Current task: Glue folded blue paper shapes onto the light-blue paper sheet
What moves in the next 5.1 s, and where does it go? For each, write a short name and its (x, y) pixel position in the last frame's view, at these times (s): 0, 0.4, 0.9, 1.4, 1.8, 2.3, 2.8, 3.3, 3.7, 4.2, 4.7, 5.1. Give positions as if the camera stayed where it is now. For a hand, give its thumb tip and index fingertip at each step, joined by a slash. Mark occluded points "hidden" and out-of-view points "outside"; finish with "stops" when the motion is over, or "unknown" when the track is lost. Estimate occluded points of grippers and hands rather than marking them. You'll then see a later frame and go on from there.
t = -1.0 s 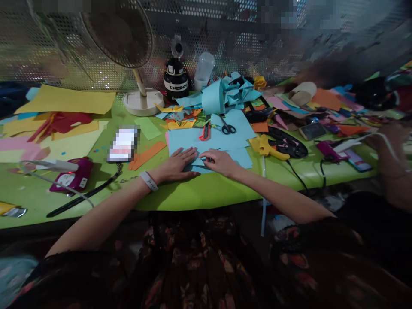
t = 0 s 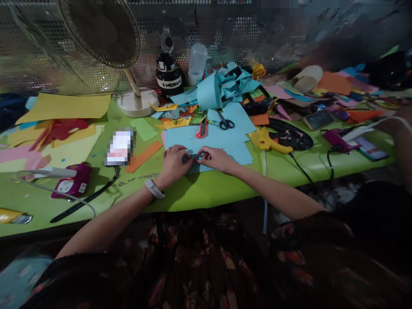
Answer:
left hand: (193, 159)/(189, 159) (192, 158)/(190, 159) (189, 162)/(193, 161) (193, 164)/(195, 162) (191, 162)/(196, 160) (188, 162)/(196, 158) (190, 165)/(196, 157) (198, 170)/(197, 158) (202, 174)/(197, 158) (195, 176)/(193, 162) (203, 160)/(190, 166) (198, 162)/(186, 168)
right hand: (198, 162)/(198, 158) (199, 163)/(196, 159) (201, 158)/(197, 154) (205, 157)/(204, 158) (205, 158)/(199, 152) (206, 156)/(198, 152) (208, 154)/(196, 152) (207, 150)/(204, 147) (199, 157)/(206, 162) (197, 160)/(206, 162) stops

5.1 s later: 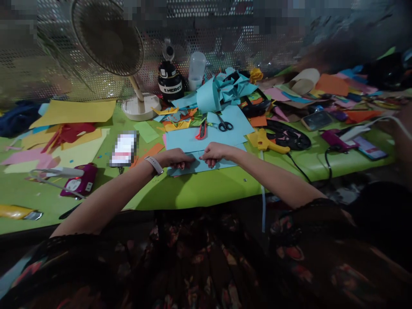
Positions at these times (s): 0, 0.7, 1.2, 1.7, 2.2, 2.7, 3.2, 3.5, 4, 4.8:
folded light-blue paper shape: (197, 160) (191, 156) (196, 155) (195, 150) (192, 145) (194, 144) (199, 143) (203, 145) (202, 148) (202, 151)
left hand: (198, 162)/(186, 168) (182, 152)/(177, 161) (184, 160)/(186, 156) (192, 140)/(193, 156) (196, 142)/(195, 148) (197, 140)/(198, 146) (200, 145)/(199, 148) (203, 148)/(202, 149) (205, 148)/(201, 152) (203, 146)/(195, 155)
right hand: (197, 161)/(206, 163) (201, 158)/(205, 154) (208, 156)/(207, 158) (209, 150)/(203, 148) (202, 150)/(199, 146) (201, 140)/(200, 141) (204, 138)/(203, 139) (205, 136)/(205, 139) (202, 140)/(203, 141) (200, 142)/(204, 144)

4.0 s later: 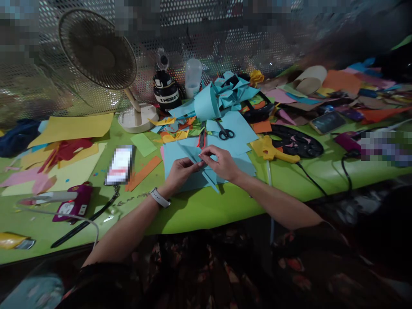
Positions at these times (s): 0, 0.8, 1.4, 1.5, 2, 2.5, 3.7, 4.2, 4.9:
folded light-blue paper shape: (201, 163) (201, 167) (202, 168) (202, 169) (200, 173) (201, 169) (196, 159) (193, 162) (192, 163)
left hand: (204, 164)/(201, 167) (202, 162)/(194, 171) (203, 164)/(194, 172) (201, 165)/(197, 171) (202, 167)/(203, 166) (203, 168)/(200, 164) (198, 162)/(192, 165) (193, 160)/(189, 165) (193, 163)/(189, 168)
right hand: (201, 156)/(202, 156) (199, 157)/(204, 158) (199, 156)/(204, 162) (199, 158)/(204, 162) (199, 160)/(204, 164) (200, 158)/(205, 162) (199, 159)/(205, 158) (200, 162)/(196, 158) (202, 169)/(198, 165)

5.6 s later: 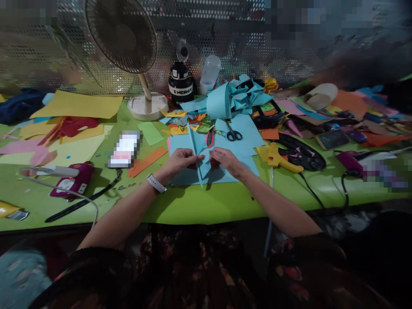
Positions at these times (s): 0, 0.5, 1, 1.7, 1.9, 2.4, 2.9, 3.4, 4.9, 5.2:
folded light-blue paper shape: (200, 158) (199, 158) (199, 158) (197, 162) (196, 163) (190, 170) (192, 176) (190, 184) (198, 170) (197, 170)
left hand: (205, 156)/(193, 162) (205, 158)/(194, 163) (206, 158)/(193, 163) (206, 167)/(192, 168) (205, 170)/(190, 171) (202, 173)/(187, 174) (204, 180)/(192, 180) (195, 197)/(188, 193) (196, 182)/(196, 160) (188, 168)/(196, 160)
right hand: (208, 153)/(211, 161) (204, 161)/(208, 166) (205, 161)/(208, 166) (225, 124)/(224, 136) (218, 140)/(225, 147) (352, 111)/(313, 101) (206, 162)/(213, 153) (194, 188)/(202, 185) (205, 169)/(198, 168) (206, 175)/(197, 173)

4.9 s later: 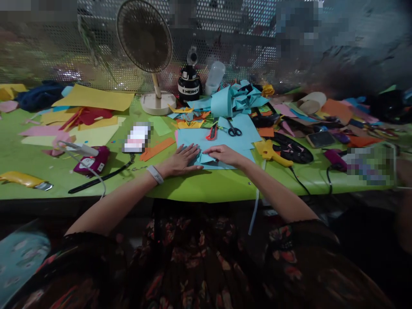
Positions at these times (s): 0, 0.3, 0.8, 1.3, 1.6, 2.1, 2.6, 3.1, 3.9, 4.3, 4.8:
left hand: (200, 167)/(201, 150) (194, 155)/(201, 150) (197, 154)/(200, 147) (199, 157)/(203, 147) (199, 157)/(202, 146) (199, 156)/(202, 146) (199, 156)/(202, 146) (199, 157)/(202, 146) (203, 163)/(203, 146) stops
right hand: (209, 156)/(203, 155) (210, 162)/(201, 161) (209, 165)/(199, 161) (207, 163)/(202, 164) (203, 161)/(205, 163) (203, 157)/(205, 161) (204, 160)/(207, 158) (204, 159)/(207, 158) (204, 158)/(206, 156) (203, 158)/(202, 157) (205, 161)/(200, 160)

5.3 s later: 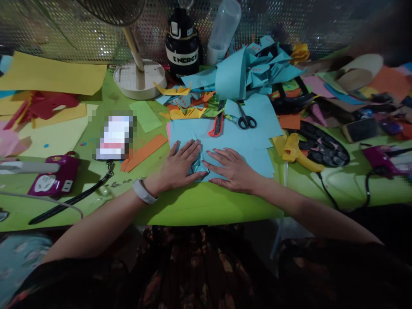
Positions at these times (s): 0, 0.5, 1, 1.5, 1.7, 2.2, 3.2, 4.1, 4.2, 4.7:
left hand: (205, 173)/(204, 146) (205, 174)/(204, 146) (205, 173)/(204, 146) (204, 173)/(203, 147) (204, 173)/(203, 147) (203, 172)/(203, 146) (204, 187)/(208, 172) (199, 193)/(210, 176) (199, 193)/(210, 177) (206, 202)/(208, 181)

